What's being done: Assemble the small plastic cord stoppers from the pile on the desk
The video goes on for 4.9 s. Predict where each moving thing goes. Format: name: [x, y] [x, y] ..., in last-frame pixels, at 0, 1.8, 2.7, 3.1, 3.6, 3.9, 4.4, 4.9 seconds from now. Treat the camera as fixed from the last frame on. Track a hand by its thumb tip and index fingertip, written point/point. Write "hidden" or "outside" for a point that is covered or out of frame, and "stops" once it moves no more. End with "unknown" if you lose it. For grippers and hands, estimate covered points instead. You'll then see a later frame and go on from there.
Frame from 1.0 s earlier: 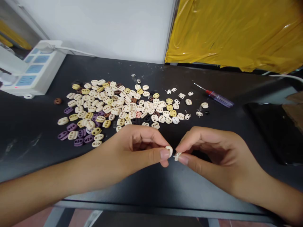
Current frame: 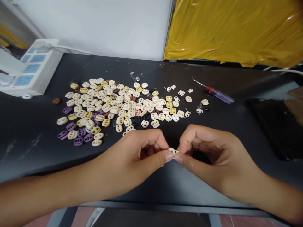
cream oval stopper shell: hidden hidden [136, 133] [165, 154] [169, 152] [170, 154] [170, 153] [169, 155]
small cream stopper insert: [199, 111] [198, 114] [200, 127] [183, 153] [178, 152] [176, 156] [175, 154] [172, 157]
right hand: [172, 156]/[185, 160] [204, 117]/[201, 115] [196, 127]/[203, 129] [176, 159]/[182, 158] [170, 163]/[179, 156] [168, 167]/[176, 161] [169, 168]/[172, 159] [170, 158]/[171, 165]

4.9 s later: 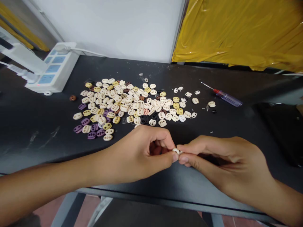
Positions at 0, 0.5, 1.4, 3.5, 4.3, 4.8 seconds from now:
cream oval stopper shell: [176, 152] [178, 152] [160, 146] hidden hidden hidden
left hand: [175, 161]/[171, 162] [184, 163]/[171, 160] [166, 136]/[151, 154] [153, 132]/[162, 139] [175, 157]/[181, 163] [184, 162]/[177, 172]
right hand: [177, 154]/[178, 160] [185, 158]/[169, 154] [210, 109]/[213, 98] [218, 131]/[217, 135] [202, 144]/[205, 154] [187, 156]/[186, 168]

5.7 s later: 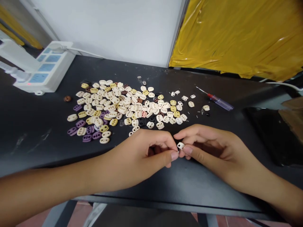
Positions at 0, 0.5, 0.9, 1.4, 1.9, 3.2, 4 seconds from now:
small cream stopper insert: [180, 146] [179, 150] [179, 152] [180, 153] [181, 152] [184, 149] [181, 152]
cream oval stopper shell: hidden hidden hidden hidden hidden [157, 152] [174, 152]
left hand: [178, 156]/[176, 164] [177, 156]/[173, 164] [177, 158]/[170, 165] [178, 156]/[171, 164] [180, 157]/[172, 163] [163, 156]/[165, 161] [176, 154]/[173, 163]
right hand: [178, 147]/[175, 141] [177, 155]/[177, 149] [178, 157]/[177, 158] [181, 157]/[176, 153] [175, 159]/[180, 154] [179, 155]/[182, 150] [176, 159]/[182, 154]

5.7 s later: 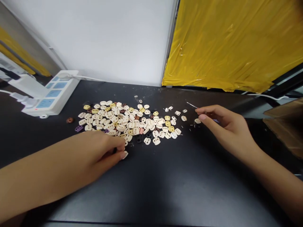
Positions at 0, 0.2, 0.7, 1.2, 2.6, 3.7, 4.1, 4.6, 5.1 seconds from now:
small cream stopper insert: [185, 111] [185, 111] [187, 116] hidden hidden [203, 143] [200, 151] [197, 161] [205, 145]
left hand: [122, 151]/[108, 163] [120, 149]/[107, 158] [139, 148]/[134, 156] [149, 156]/[148, 166] [168, 182]/[169, 194] [199, 150]/[195, 160] [193, 146]/[189, 157] [196, 161]/[194, 173] [197, 167]/[193, 178]
right hand: [198, 115]/[196, 112] [195, 118]/[187, 107] [192, 118]/[186, 116] [193, 118]/[193, 120] [198, 130]/[198, 133] [196, 147]/[200, 155] [195, 144]/[191, 146] [195, 160]/[193, 153] [200, 145]/[202, 147]

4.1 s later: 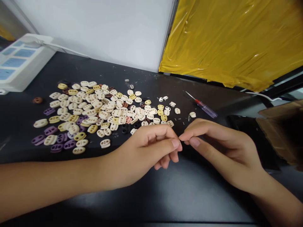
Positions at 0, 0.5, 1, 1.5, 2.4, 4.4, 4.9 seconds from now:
small cream stopper insert: [191, 149] [186, 160] [197, 142] [202, 137] [186, 156] [177, 168] [174, 169]
cream oval stopper shell: [82, 143] [82, 143] [82, 143] [82, 143] [82, 143] [80, 148] [106, 146]
left hand: [184, 141]/[178, 154] [184, 158]/[181, 171] [185, 164]/[179, 176] [185, 156]/[181, 169] [183, 156]/[179, 167] [67, 143]/[74, 153] [100, 146]/[97, 155]
right hand: [186, 139]/[181, 143] [183, 157]/[182, 150] [191, 141]/[193, 143] [193, 135]/[193, 136] [183, 167]/[187, 150] [171, 165]/[174, 170] [171, 170]/[176, 174]

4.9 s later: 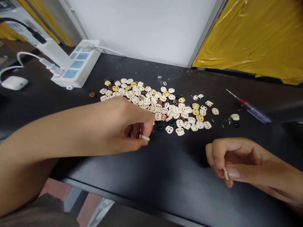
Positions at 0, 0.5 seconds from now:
small cream stopper insert: [226, 173] [207, 166]
cream oval stopper shell: [145, 137] [192, 155]
left hand: [143, 137]/[141, 145] [205, 152]/[196, 155]
right hand: [221, 173]/[223, 178] [205, 164]/[204, 166]

